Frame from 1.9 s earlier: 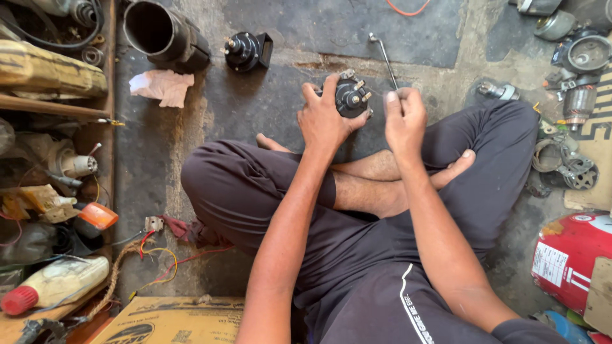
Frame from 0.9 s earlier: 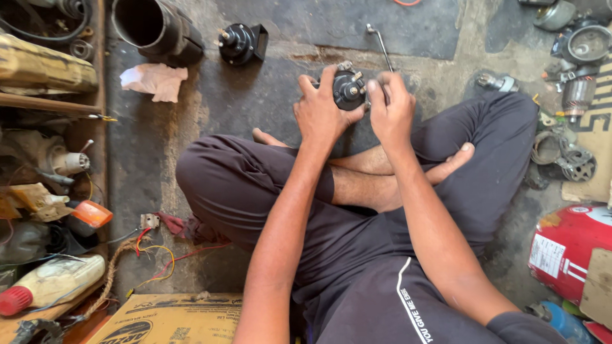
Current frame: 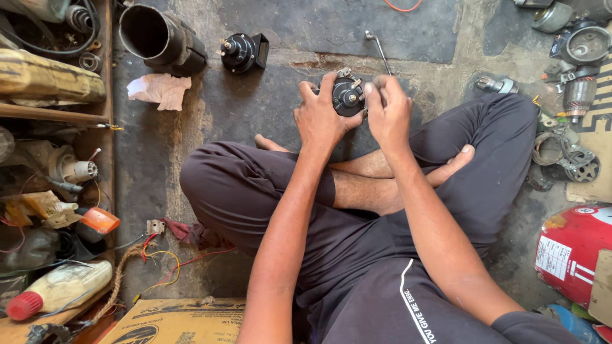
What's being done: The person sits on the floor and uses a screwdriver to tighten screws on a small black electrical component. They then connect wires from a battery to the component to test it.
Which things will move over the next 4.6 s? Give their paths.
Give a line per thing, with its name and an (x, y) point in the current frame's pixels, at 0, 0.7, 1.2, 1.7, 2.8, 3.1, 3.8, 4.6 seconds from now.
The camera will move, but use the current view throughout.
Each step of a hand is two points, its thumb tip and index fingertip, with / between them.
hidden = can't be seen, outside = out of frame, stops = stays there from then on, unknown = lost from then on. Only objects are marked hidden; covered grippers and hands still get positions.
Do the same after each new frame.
round black horn with metal terminals: (347, 96) (348, 97) (348, 95) (357, 108) (372, 163) (384, 166) stops
green battery: hidden hidden hidden hidden outside outside outside (368, 29)
red-orange battery wire: (403, 11) (403, 11) (403, 11) (403, 11) outside outside outside outside
left hand: (360, 116)/(332, 73) (362, 116)/(333, 74) (362, 115)/(333, 72) (377, 128)/(349, 79) (390, 172)/(371, 149) (400, 179)/(379, 157) (397, 168)/(374, 153) (401, 172)/(379, 156)
right hand: (369, 86)/(373, 87) (369, 88)/(374, 89) (368, 88)/(374, 88) (404, 89)/(413, 89) outside outside (547, 58)/(506, 99) outside

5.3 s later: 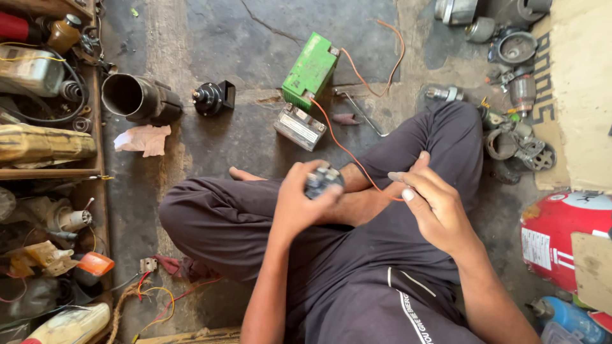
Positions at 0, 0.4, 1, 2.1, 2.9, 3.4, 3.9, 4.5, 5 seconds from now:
round black horn with metal terminals: (324, 183) (374, 191) (358, 206) (332, 181) (354, 223) (319, 183) (344, 186) stops
red-orange battery wire: (344, 150) (340, 146) (376, 165) (380, 177) (410, 176) (387, 176) (422, 176) (421, 173) (418, 173)
pale orange battery wire: (384, 93) (384, 93) (384, 93) (349, 106) (350, 119) (361, 112) (333, 117) (331, 114) (330, 111)
left hand: (338, 190)/(324, 165) (386, 205)/(375, 174) (375, 222)/(350, 188) (337, 188)/(331, 157) (358, 190)/(356, 198) (297, 155)/(311, 162) (359, 194)/(346, 170) stops
right hand: (407, 191)/(398, 179) (405, 183)/(401, 177) (465, 74)/(474, 59) (400, 122)/(403, 113) (364, 198)/(364, 190) (424, 162)/(425, 158) (364, 175)/(363, 170) (361, 174)/(360, 168) (358, 175)/(359, 168)

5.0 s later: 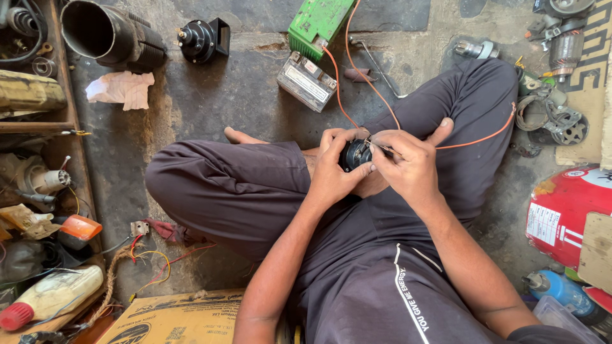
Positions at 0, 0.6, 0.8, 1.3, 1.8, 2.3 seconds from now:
round black horn with metal terminals: (357, 155) (373, 148) (380, 150) (375, 151) (371, 153) (368, 154)
red-orange battery wire: (442, 147) (448, 149) (454, 149) (458, 147) (398, 163) (397, 162)
pale orange battery wire: (355, 69) (356, 74) (370, 74) (397, 74) (367, 82) (404, 78)
left hand: (375, 167)/(363, 136) (373, 142)/(373, 133) (376, 144)/(378, 134) (378, 145)/(377, 140) (379, 149)/(378, 145) (385, 157)/(383, 145)
right hand: (376, 146)/(377, 139) (383, 143)/(384, 136) (391, 142)/(392, 132) (395, 151)/(394, 143) (406, 145)/(403, 145) (404, 158)/(406, 151)

